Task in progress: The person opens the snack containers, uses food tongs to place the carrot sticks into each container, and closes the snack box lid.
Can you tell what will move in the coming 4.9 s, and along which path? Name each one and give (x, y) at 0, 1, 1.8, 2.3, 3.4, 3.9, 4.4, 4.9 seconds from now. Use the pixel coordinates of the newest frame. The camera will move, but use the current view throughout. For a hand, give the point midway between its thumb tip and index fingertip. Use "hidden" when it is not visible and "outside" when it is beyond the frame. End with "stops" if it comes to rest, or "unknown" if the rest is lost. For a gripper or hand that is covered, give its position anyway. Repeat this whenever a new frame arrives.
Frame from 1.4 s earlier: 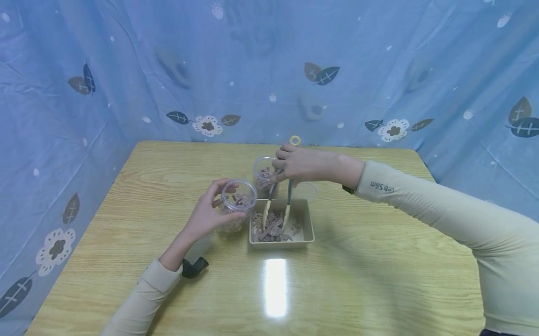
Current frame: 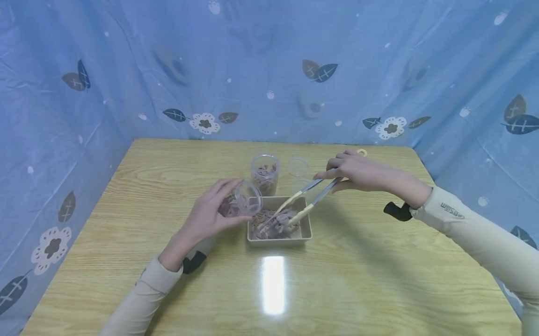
clear plastic snack jar: (240, 203) (256, 211) (249, 205) (245, 200) (238, 188) (242, 190) (232, 185) (229, 185)
metal tongs with yellow tips: (310, 194) (313, 185) (311, 177) (320, 177) (325, 170) (313, 168) (329, 161) (320, 196)
left hand: (247, 200) (273, 209) (261, 200) (252, 197) (244, 186) (250, 188) (229, 173) (227, 175)
right hand: (325, 187) (330, 178) (326, 173) (340, 175) (346, 168) (333, 163) (349, 162) (338, 195)

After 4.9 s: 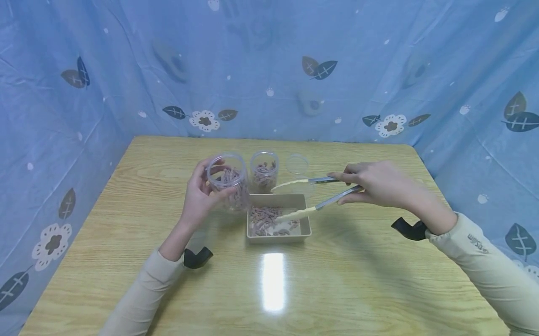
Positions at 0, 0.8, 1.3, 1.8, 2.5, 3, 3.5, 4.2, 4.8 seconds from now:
clear plastic snack jar: (229, 183) (231, 197) (232, 198) (232, 199) (235, 202) (235, 202) (235, 198) (245, 201) (245, 202)
metal tongs with yellow tips: (320, 193) (311, 210) (302, 210) (297, 207) (294, 207) (295, 206) (301, 202) (318, 186) (307, 184)
bunch of purplish carrot sticks: hidden hidden hidden hidden (269, 217) (269, 216) (269, 211) (273, 192) (257, 195)
left hand: (228, 173) (233, 189) (233, 189) (233, 190) (236, 193) (238, 194) (240, 196) (252, 201) (259, 199)
right hand: (338, 192) (324, 214) (311, 213) (303, 207) (304, 205) (305, 206) (314, 201) (340, 187) (324, 186)

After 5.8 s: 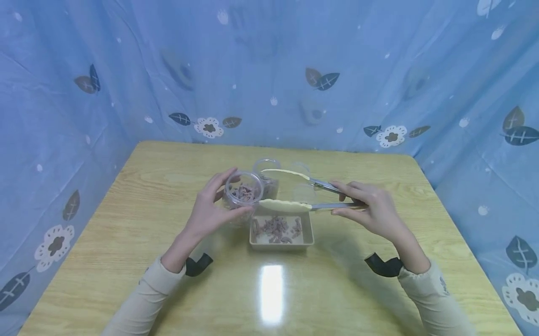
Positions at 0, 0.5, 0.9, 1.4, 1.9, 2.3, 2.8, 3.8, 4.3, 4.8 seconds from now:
clear plastic snack jar: (243, 195) (236, 186) (232, 174) (232, 170) (232, 171) stops
metal tongs with yellow tips: (313, 194) (334, 183) (349, 178) (360, 180) (360, 181) (364, 180) (367, 179) (368, 179) (370, 182) (370, 182)
left hand: (244, 189) (235, 176) (229, 163) (228, 163) (228, 164) stops
right hand: (335, 199) (352, 192) (366, 183) (374, 186) (374, 188) (376, 188) (383, 187) (369, 182) (344, 179) (316, 168)

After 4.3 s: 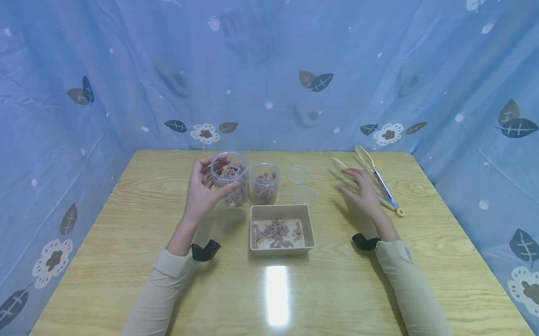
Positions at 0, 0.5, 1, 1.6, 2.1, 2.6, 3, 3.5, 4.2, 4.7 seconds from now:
clear plastic snack jar: (231, 177) (231, 179) (233, 179) (232, 180) (233, 181) (234, 182) (239, 186) (251, 193) (264, 205) (267, 204)
round clear plastic lid: (297, 174) (297, 174) (297, 174) (297, 174) (298, 174) (304, 166) (309, 160) (308, 160) (275, 184) (267, 194)
left hand: (227, 170) (228, 172) (229, 172) (229, 173) (230, 174) (232, 176) (238, 179) (250, 187) (265, 198) (266, 199)
right hand: (342, 179) (314, 169) (302, 167) (294, 174) (296, 171) (303, 162) (308, 159) (306, 160) (280, 184) (272, 196)

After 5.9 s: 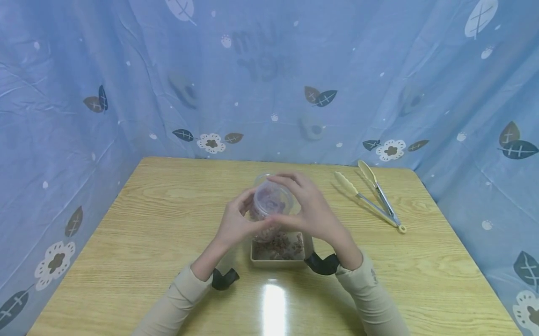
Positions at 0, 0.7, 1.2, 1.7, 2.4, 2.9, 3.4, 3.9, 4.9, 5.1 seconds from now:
clear plastic snack jar: (268, 213) (272, 217) (267, 208) (265, 206) (269, 215) (270, 227) (270, 213) (268, 205) (269, 214) (269, 216)
round clear plastic lid: (273, 200) (275, 205) (268, 198) (266, 195) (271, 203) (271, 213) (272, 203) (269, 198) stops
left hand: (271, 206) (273, 210) (266, 202) (263, 199) (269, 207) (269, 218) (271, 209) (268, 203) (267, 205) (265, 207)
right hand: (269, 199) (280, 206) (272, 196) (267, 193) (277, 198) (276, 207) (278, 203) (273, 197) (277, 199) (279, 198)

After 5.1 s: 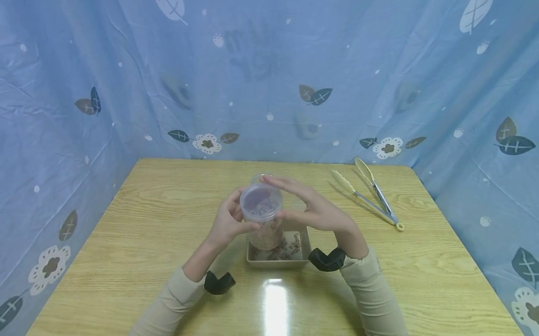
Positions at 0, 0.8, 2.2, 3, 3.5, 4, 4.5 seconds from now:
clear plastic snack jar: (264, 217) (261, 206) (259, 203) (265, 182) (271, 166) (271, 152) (274, 145)
round clear plastic lid: (261, 202) (262, 198) (256, 187) (264, 168) (272, 152) (271, 139) (274, 132)
left hand: (259, 207) (260, 205) (250, 196) (253, 178) (258, 167) (260, 156) (263, 146)
right hand: (273, 198) (265, 198) (273, 199) (281, 178) (286, 165) (285, 149) (286, 141)

